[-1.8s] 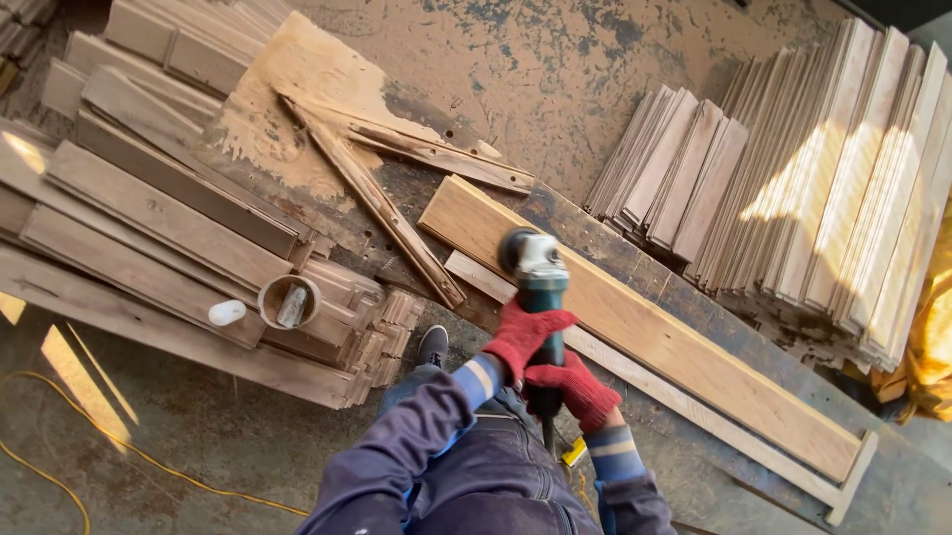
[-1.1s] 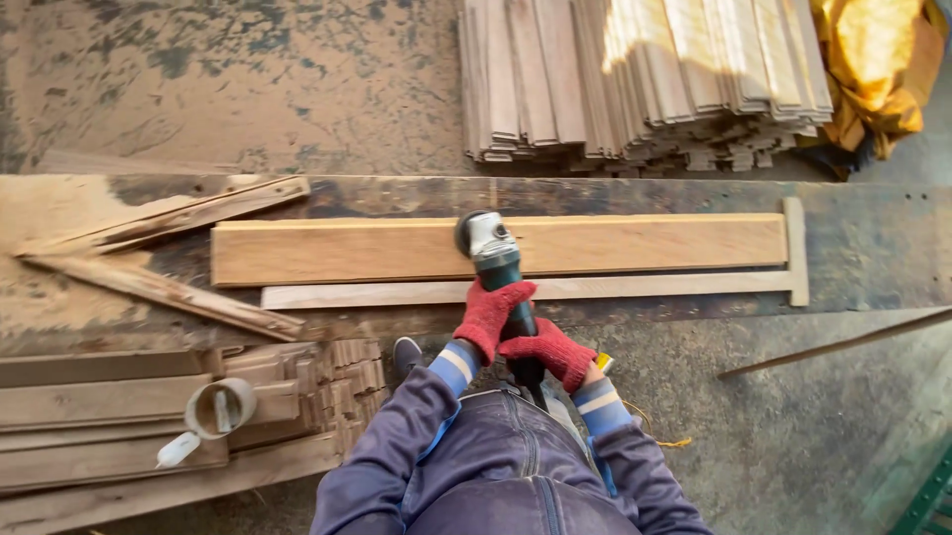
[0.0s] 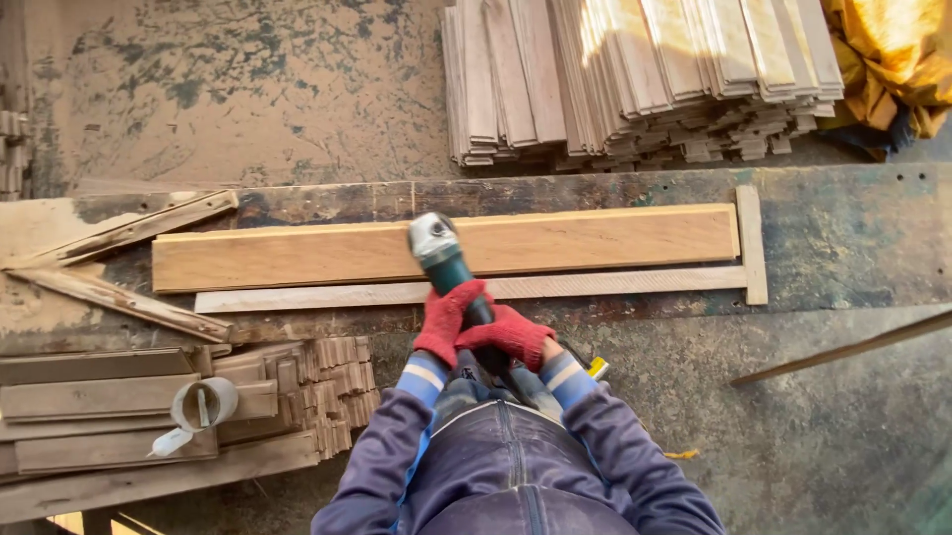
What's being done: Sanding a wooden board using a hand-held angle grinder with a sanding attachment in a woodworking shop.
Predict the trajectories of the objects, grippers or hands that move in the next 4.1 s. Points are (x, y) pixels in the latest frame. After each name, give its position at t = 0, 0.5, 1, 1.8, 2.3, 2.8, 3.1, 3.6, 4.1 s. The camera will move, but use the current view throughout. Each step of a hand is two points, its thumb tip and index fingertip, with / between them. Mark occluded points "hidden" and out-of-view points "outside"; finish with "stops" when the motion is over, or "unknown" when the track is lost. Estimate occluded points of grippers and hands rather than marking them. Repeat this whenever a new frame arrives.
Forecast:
teal angle grinder with sanding disc: (449, 275) (587, 267) (738, 273) (574, 289) (736, 291) (650, 274) (731, 269) (629, 262) (646, 263)
left hand: (480, 280)/(464, 278) (620, 282)/(591, 271) (768, 304)/(727, 282) (608, 300)/(579, 293) (761, 323)/(725, 300) (694, 292)/(655, 284) (758, 293)/(721, 277) (667, 282)/(636, 268) (676, 281)/(648, 268)
right hand: (458, 348)/(470, 335) (586, 334)/(596, 330) (712, 331)/(711, 328) (585, 360)/(591, 348) (704, 348)/(708, 354) (658, 348)/(661, 348) (705, 327)/(705, 328) (630, 335)/(636, 332) (655, 337)/(655, 334)

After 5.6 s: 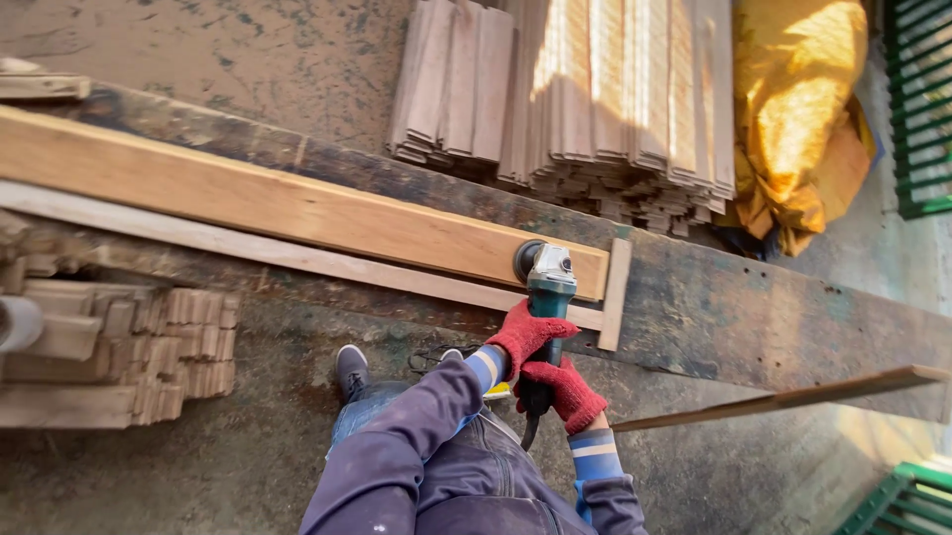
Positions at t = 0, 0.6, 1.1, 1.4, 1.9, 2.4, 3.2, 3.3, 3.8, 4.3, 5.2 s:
teal angle grinder with sanding disc: (547, 303) (389, 272) (557, 303) (606, 324) (469, 278) (593, 297) (457, 258) (433, 257) (567, 289) (554, 304) (587, 343)
left hand: (581, 332)/(553, 308) (424, 283)/(406, 276) (575, 310)/(565, 306) (626, 353)/(608, 333) (499, 289)/(484, 280) (611, 316)/(590, 301) (483, 265)/(464, 261) (463, 261)/(443, 256) (590, 313)/(567, 292) (579, 330)/(559, 313) (609, 372)/(599, 346)
right hand: (520, 371)/(528, 369) (395, 345)/(408, 334) (528, 364)/(531, 363) (576, 375)/(560, 384) (470, 352)/(477, 348) (564, 354)/(568, 357) (459, 328)/(465, 324) (436, 331)/(444, 325) (538, 350)/(542, 352) (531, 376)/(536, 372) (559, 408)/(548, 401)

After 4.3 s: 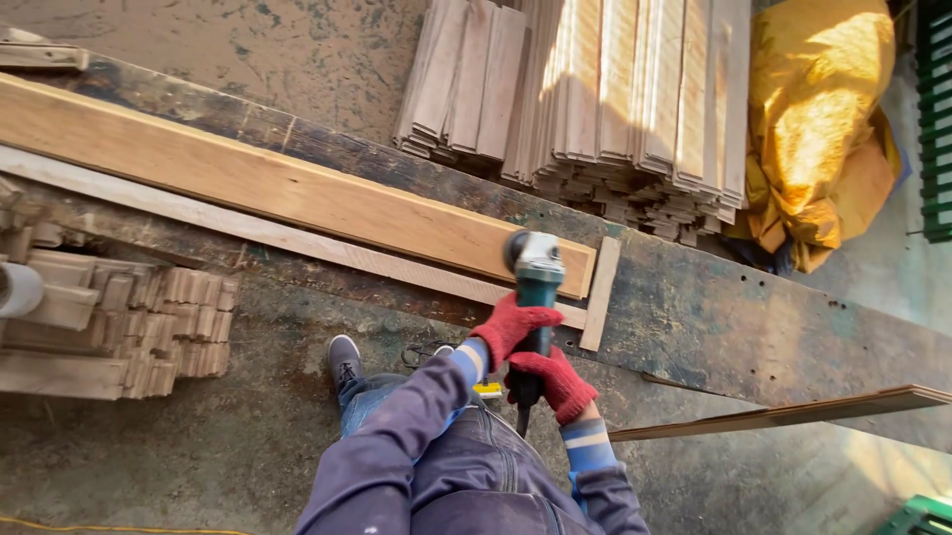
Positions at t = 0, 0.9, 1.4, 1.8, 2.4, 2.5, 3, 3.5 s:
teal angle grinder with sanding disc: (535, 293) (564, 332) (549, 324) (540, 329) (656, 326) (672, 334) (690, 314) (679, 323)
left hand: (561, 320)/(543, 303) (582, 361)/(578, 336) (533, 331)/(548, 308) (552, 380)/(568, 339) (647, 382)/(632, 337) (654, 402)/(651, 378) (270, 530)/(272, 519) (315, 465)/(293, 482)
right hand: (506, 363)/(513, 360) (533, 397)/(525, 390) (524, 406)/(501, 381) (537, 416)/(508, 374) (615, 386)/(609, 357) (633, 381)/(611, 368) (692, 349)/(659, 324) (671, 361)/(624, 358)

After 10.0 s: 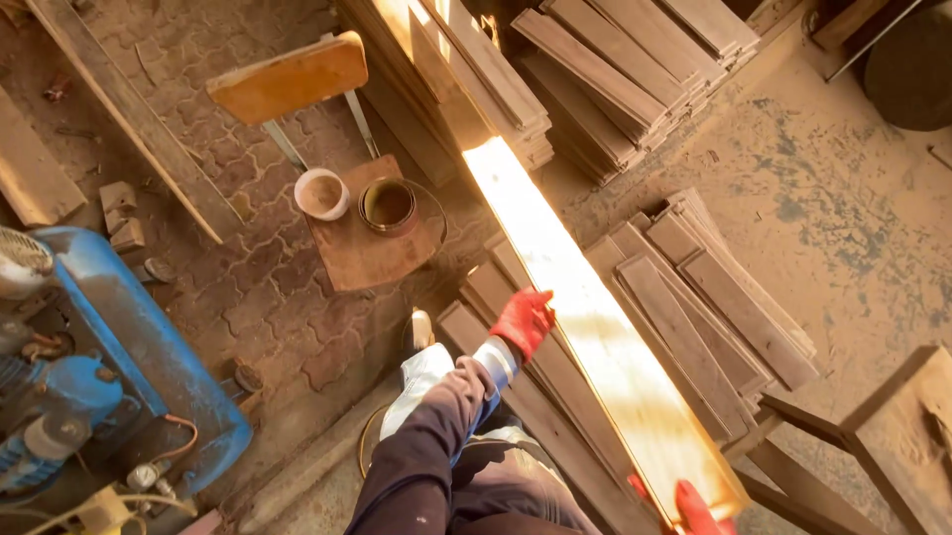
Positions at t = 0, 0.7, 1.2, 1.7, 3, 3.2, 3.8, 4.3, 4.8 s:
long golden wooden board: (573, 290) (491, 71) (472, 56) (458, 50) (449, 59) (451, 43) (488, 14) outside outside
left hand: (547, 296)/(550, 285) (488, 226)/(479, 206) (448, 359)/(438, 321) (428, 392)/(419, 350) (410, 388)/(395, 394) (433, 391)/(430, 353) (538, 125)/(503, 142) (516, 155)/(487, 156) (409, 308)/(387, 304)
right hand: (684, 494)/(679, 455) (581, 228)/(576, 223) (546, 154)/(543, 160) (525, 135)/(535, 148) (517, 132)/(555, 112) (547, 113)/(554, 125) (547, 133)/(555, 149) (570, 162)/(570, 178) (535, 441)/(502, 460)

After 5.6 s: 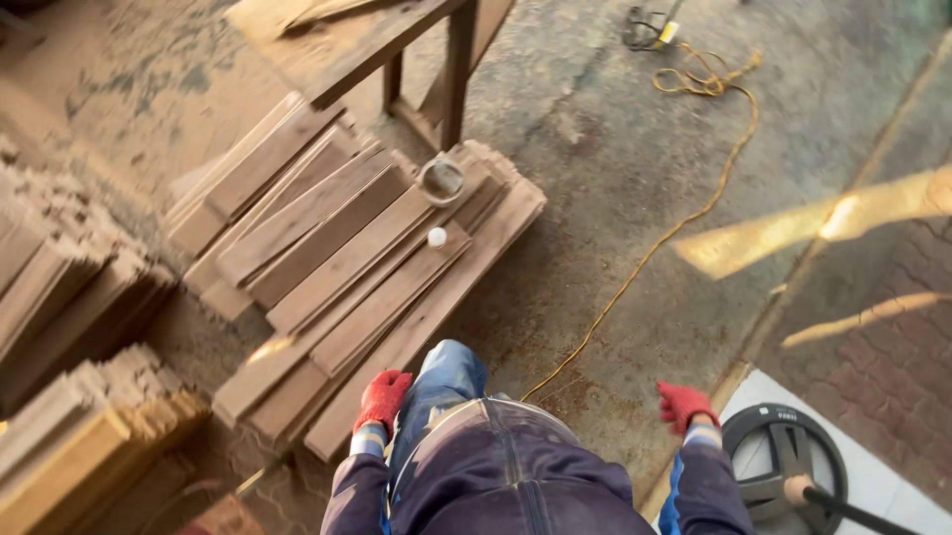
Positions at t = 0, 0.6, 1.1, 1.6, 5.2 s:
long brown wooden board: hidden (688, 25) (688, 25) (688, 25) outside
left hand: (409, 375)/(400, 376) (440, 262)/(428, 269) (620, 127)/(609, 137) (608, 110)/(599, 122) outside
right hand: (659, 382)/(663, 385) (626, 395)/(615, 401) (706, 317)/(709, 328) (861, 99)/(849, 111) unknown

